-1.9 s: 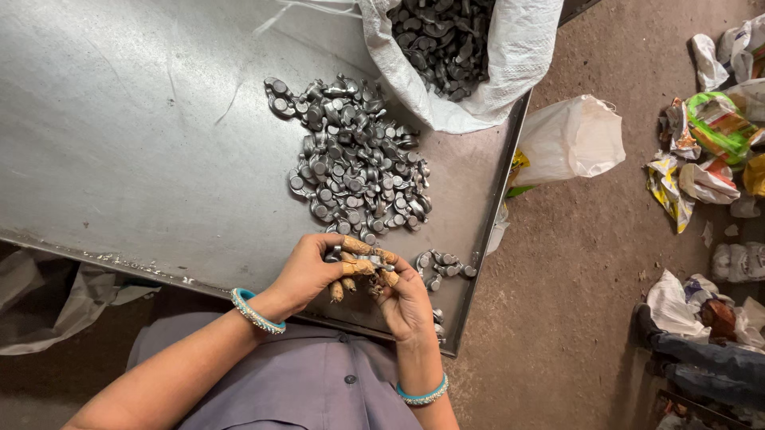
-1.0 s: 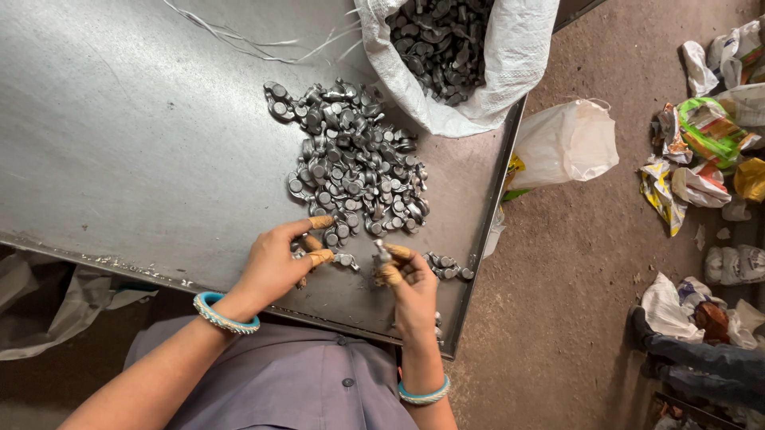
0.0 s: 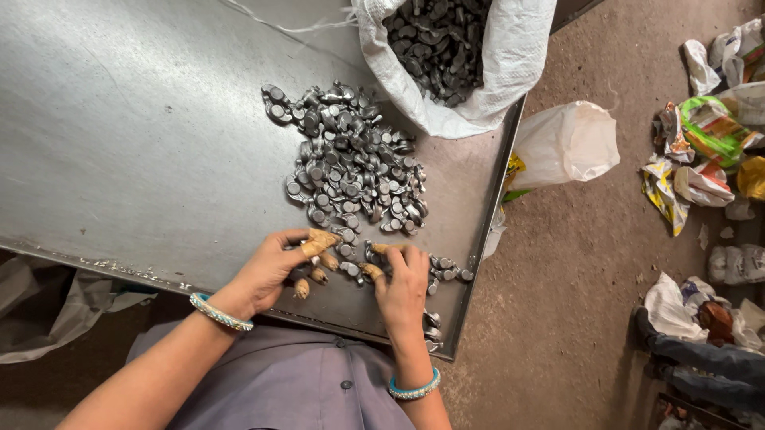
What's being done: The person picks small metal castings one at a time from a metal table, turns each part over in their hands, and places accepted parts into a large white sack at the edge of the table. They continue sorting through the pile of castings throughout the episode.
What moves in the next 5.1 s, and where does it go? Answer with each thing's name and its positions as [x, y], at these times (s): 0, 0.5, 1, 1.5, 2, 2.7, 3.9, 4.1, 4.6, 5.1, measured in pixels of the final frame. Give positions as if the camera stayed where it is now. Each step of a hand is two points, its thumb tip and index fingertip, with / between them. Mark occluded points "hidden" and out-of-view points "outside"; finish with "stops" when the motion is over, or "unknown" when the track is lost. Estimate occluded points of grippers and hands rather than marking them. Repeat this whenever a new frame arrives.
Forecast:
handful of metal castings: [299, 265] [308, 274] [318, 275] [297, 260] [309, 267] [288, 252] [316, 270] [297, 253] [428, 76] hidden
small metal casting: [372, 252] [393, 254] [331, 256] hidden hidden hidden hidden hidden hidden hidden
small metal casting: hidden hidden hidden hidden hidden [371, 243] [342, 259] hidden hidden hidden
small metal casting: hidden hidden hidden [345, 251] [345, 251] [345, 251] hidden hidden [339, 248] [370, 246]
left hand: [324, 240]/[337, 238] [327, 246]/[341, 244] [331, 237]/[352, 248] [310, 224]/[333, 228] [320, 234]/[341, 237] [288, 214]/[314, 220] [322, 237]/[345, 239] [298, 217]/[322, 221] [417, 17]/[438, 20] [340, 196]/[332, 154]
right hand: [377, 271]/[383, 249] [403, 262]/[389, 248] [370, 248]/[361, 227] [385, 270]/[393, 239] [388, 262]/[391, 246] [380, 258]/[383, 237] [370, 254]/[372, 241] [346, 260]/[360, 240] [339, 261]/[345, 242] [376, 248]/[377, 234]

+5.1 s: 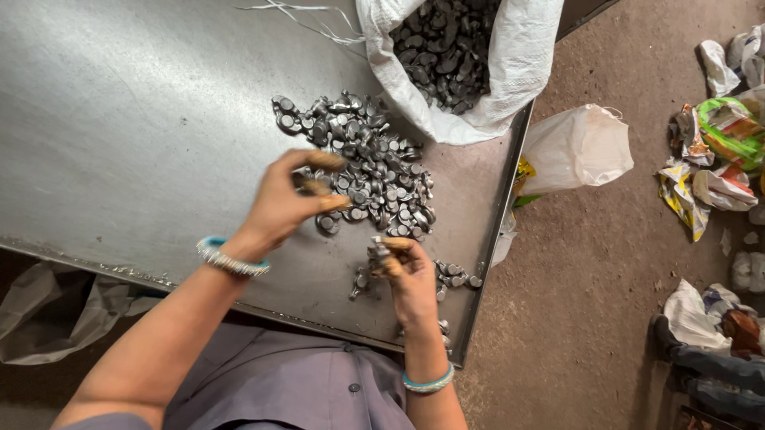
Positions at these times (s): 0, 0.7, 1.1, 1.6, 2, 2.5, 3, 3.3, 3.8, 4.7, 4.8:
small metal casting: [379, 252] [391, 266] hidden hidden hidden hidden hidden hidden hidden hidden hidden
small metal casting: [360, 282] [360, 282] [370, 278] [382, 273] [406, 273] hidden hidden hidden hidden hidden hidden
handful of metal castings: hidden [321, 234] [317, 256] [290, 232] [304, 242] [307, 257] [418, 90] hidden hidden hidden hidden
left hand: [348, 203]/[341, 162] [327, 252]/[325, 213] [314, 221]/[334, 234] [313, 250]/[317, 226] [330, 257]/[330, 242] [335, 235]/[336, 239] [455, 103]/[430, 80] [478, 88]/[449, 24] [382, 307]/[386, 278] [398, 301]/[399, 259] [401, 300]/[400, 259]
right hand: [385, 255]/[386, 240] [403, 266]/[395, 254] [381, 290]/[373, 267] [384, 280]/[395, 266] [413, 278]/[403, 264] [343, 317]/[338, 275] [331, 369]/[302, 341] [344, 354]/[323, 321] [331, 364]/[311, 329] outside/[251, 420] outside/[251, 421]

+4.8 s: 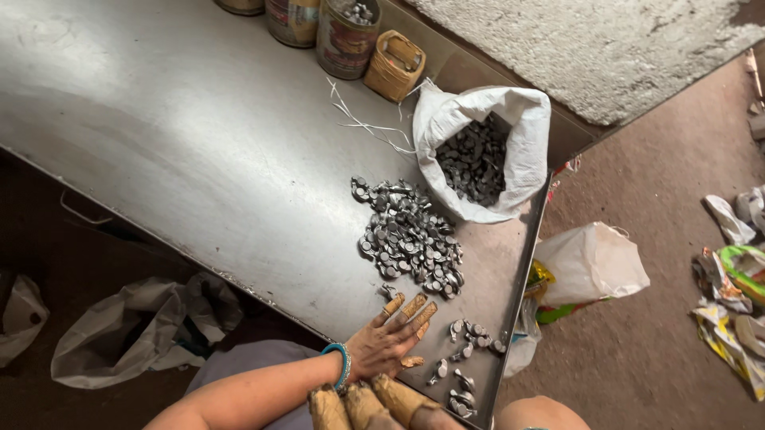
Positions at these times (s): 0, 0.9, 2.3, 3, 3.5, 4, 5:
small metal casting: [387, 291] [387, 291] [387, 291] [385, 322] [392, 332] [382, 340] hidden
left hand: [428, 361]/[430, 321] [363, 334]/[374, 305] [358, 237]/[370, 196] [359, 292]/[362, 254] [367, 327]/[376, 306] [381, 326]/[383, 319] [349, 372]/[348, 372]
right hand: [345, 396]/[325, 364] [374, 354]/[386, 329] [390, 280]/[398, 247] [386, 349]/[390, 327] [400, 358]/[406, 339] [397, 348]/[399, 334] [395, 350]/[415, 335]

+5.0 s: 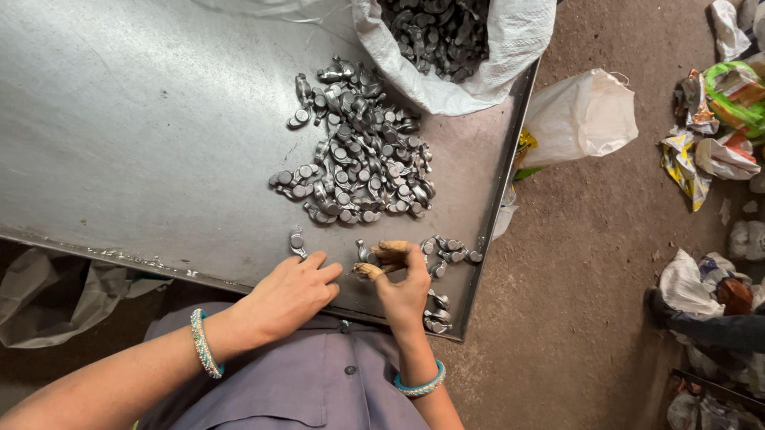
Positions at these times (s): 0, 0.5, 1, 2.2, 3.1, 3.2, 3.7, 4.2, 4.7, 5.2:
small metal casting: [363, 252] [392, 250] [376, 260] hidden hidden hidden hidden hidden hidden hidden
handful of metal castings: hidden [344, 248] [338, 238] [128, 214] [4, 272] hidden hidden hidden hidden hidden
small metal casting: hidden hidden hidden hidden [364, 243] [364, 247] [390, 253] [378, 252] hidden hidden
small metal casting: hidden hidden hidden hidden hidden hidden hidden hidden [353, 242] [381, 257]
handful of metal castings: hidden hidden hidden hidden hidden hidden hidden hidden [279, 217] [300, 230]
left hand: [317, 299]/[317, 299] [343, 259]/[352, 249] [369, 248]/[377, 235] [140, 198]/[144, 193] outside outside [312, 257]/[297, 225] [351, 240]/[356, 244] [309, 214]/[316, 208] [327, 241]/[324, 219]
right hand: [365, 265]/[385, 247] [403, 258]/[390, 245] [390, 263]/[387, 249] [370, 250]/[377, 220] [372, 256]/[381, 242] [373, 258]/[383, 246] [404, 261]/[390, 244] [389, 256]/[380, 243] [350, 252]/[358, 230] [391, 264]/[395, 234]

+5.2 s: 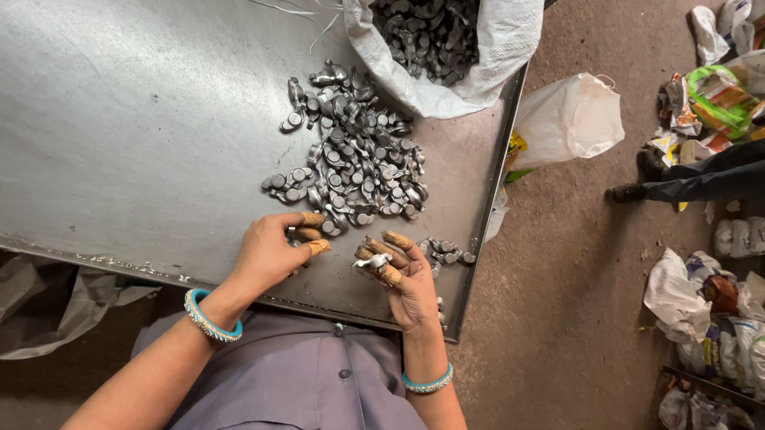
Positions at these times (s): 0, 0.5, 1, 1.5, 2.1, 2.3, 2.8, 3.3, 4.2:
small metal casting: [375, 260] [370, 260] [360, 258] hidden hidden hidden hidden hidden hidden
handful of metal castings: [294, 234] [313, 251] [316, 283] [309, 252] [293, 263] [295, 268] [322, 273] [329, 226] hidden
small metal casting: hidden hidden hidden hidden [356, 241] [362, 241] [380, 248] hidden hidden
left hand: [321, 245]/[318, 223] [349, 265]/[341, 260] [344, 249]/[356, 263] [318, 217]/[327, 235] [311, 248]/[322, 228] [311, 254]/[323, 229] [340, 247]/[350, 246] [345, 179]/[357, 195] [351, 242]/[361, 224]
right hand: [385, 267]/[389, 237] [378, 266]/[382, 237] [377, 258]/[371, 246] [354, 244]/[345, 215] [363, 257]/[368, 232] [362, 249]/[373, 229] [389, 252]/[381, 238] [360, 250]/[365, 229] [374, 254]/[366, 243]

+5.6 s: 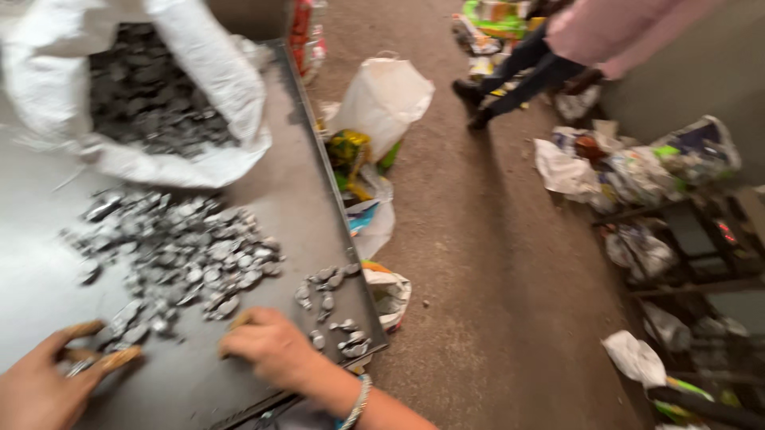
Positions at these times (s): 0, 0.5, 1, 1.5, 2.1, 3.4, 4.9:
handful of metal castings: [81, 367] [157, 358] [192, 367] [216, 371] [192, 364] [192, 375] hidden
small metal casting: hidden [274, 332] [290, 319] [230, 308] hidden hidden hidden
left hand: [132, 351]/[100, 327] [189, 355]/[159, 339] [218, 352]/[205, 338] [204, 332]/[227, 329] [215, 361]/[214, 339] [179, 332]/[206, 323] [218, 346]/[232, 325]
right hand: [246, 354]/[227, 352] [292, 348]/[295, 315] [307, 323]/[298, 303] [263, 319]/[233, 297] [294, 331]/[290, 309] [289, 331]/[286, 305] [278, 361]/[265, 335]

